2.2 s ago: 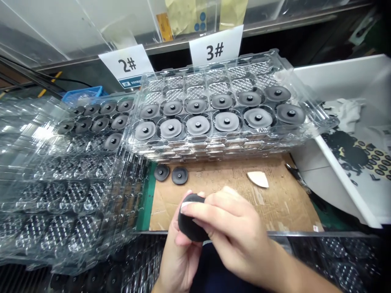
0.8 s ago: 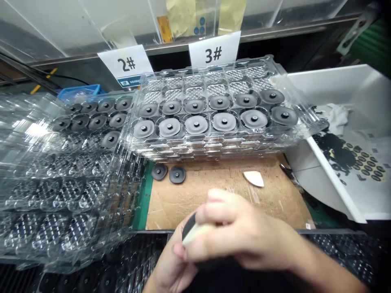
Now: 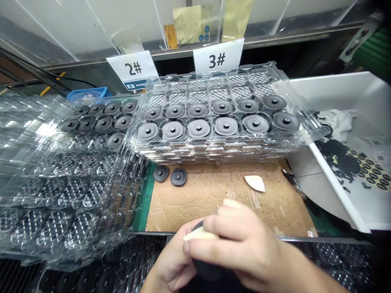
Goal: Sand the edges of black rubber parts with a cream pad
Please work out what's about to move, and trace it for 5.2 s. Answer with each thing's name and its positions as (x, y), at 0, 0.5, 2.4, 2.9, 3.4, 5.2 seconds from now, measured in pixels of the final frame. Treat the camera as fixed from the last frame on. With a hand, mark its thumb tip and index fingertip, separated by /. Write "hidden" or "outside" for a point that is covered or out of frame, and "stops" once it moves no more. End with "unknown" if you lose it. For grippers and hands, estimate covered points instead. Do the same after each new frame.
black rubber part: (209, 252) (200, 230) (204, 258) (197, 224) (193, 215) (194, 222)
cream sanding pad: (199, 236) (210, 224) hidden (210, 200) hidden (217, 213)
left hand: (218, 242)/(224, 223) (193, 241)/(197, 200) (206, 238)/(209, 212) (176, 228)/(190, 200) (178, 219)/(187, 194) (176, 231)/(196, 199)
right hand: (222, 246)/(201, 249) (226, 233)/(209, 222) (198, 243)/(178, 247) (216, 210)/(211, 197) (209, 211)/(204, 209) (220, 212)/(211, 213)

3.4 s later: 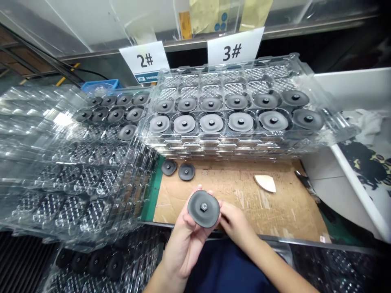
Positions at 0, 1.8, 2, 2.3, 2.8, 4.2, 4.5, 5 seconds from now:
black rubber part: (204, 209) (207, 216) (212, 219) (215, 224) (208, 223) (212, 219) (212, 218) (228, 230)
cream sanding pad: hidden (225, 209) (232, 191) (215, 204) hidden (212, 203) (227, 209) (240, 212)
left hand: (189, 212)/(196, 188) (189, 224)/(207, 194) (198, 226)/(212, 196) (207, 231)/(216, 198) (200, 221)/(208, 191) (201, 224)/(206, 191) (191, 225)/(207, 196) (214, 229)/(224, 202)
right hand: (217, 207)/(211, 205) (228, 208)/(219, 209) (236, 204)/(222, 194) (222, 210)/(205, 213) (218, 207)/(199, 209) (235, 207)/(217, 201) (233, 207)/(227, 199) (245, 219)/(223, 217)

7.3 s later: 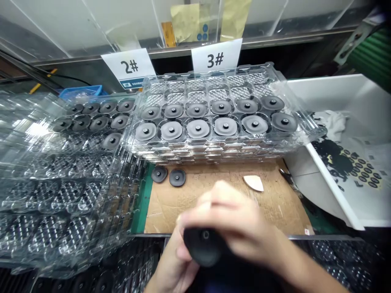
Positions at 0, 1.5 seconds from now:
right hand: (207, 223)/(189, 223) (248, 251)/(238, 246)

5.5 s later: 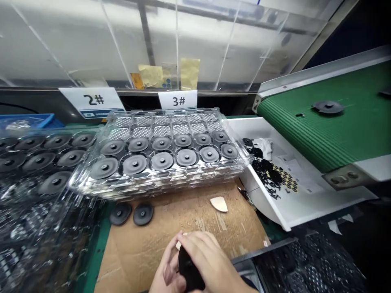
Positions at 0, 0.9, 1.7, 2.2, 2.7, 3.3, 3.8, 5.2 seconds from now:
black rubber part: hidden (143, 258) (154, 266) (170, 274) (167, 269) (164, 264) (160, 254) (158, 263)
cream sanding pad: (179, 243) hidden (141, 292) (181, 256) (181, 245) (180, 239) (182, 234) (169, 255)
right hand: outside/(179, 238) (178, 262)/(168, 262) (154, 284)/(133, 284) (190, 272)/(173, 269) (177, 273)/outside (186, 241)/(178, 231) (179, 240)/(173, 234) (178, 265)/(164, 259)

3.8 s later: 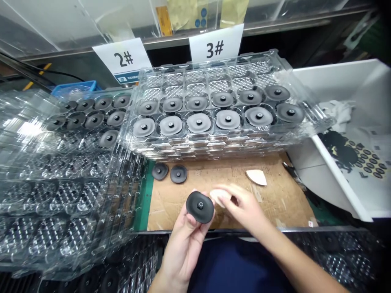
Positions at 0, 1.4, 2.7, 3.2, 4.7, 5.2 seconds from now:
black rubber part: (200, 208) (202, 215) (197, 205) (203, 212) (204, 228) (200, 223)
cream sanding pad: (219, 196) (220, 213) (226, 196) hidden hidden hidden
left hand: (192, 210)/(190, 190) (200, 217)/(190, 188) (191, 209)/(188, 189) (197, 215)/(195, 192) (204, 232)/(201, 202) unknown
right hand: (216, 200)/(209, 194) (228, 224)/(212, 215) (225, 198)/(216, 194) (216, 219)/(201, 209) (220, 212)/(212, 205) (209, 247)/(197, 245)

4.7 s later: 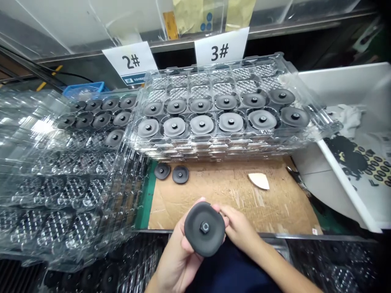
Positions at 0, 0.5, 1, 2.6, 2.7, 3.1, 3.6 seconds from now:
black rubber part: (205, 229) (201, 224) (199, 219) (200, 241) (196, 239) (186, 234) (201, 223)
cream sanding pad: hidden hidden (211, 192) hidden (184, 214) (209, 201) (211, 198)
right hand: (222, 213)/(213, 207) (209, 247)/(197, 244) (221, 195)/(204, 194) (202, 232)/(187, 235) (212, 215)/(194, 216) (217, 202)/(211, 188) (230, 215)/(224, 201)

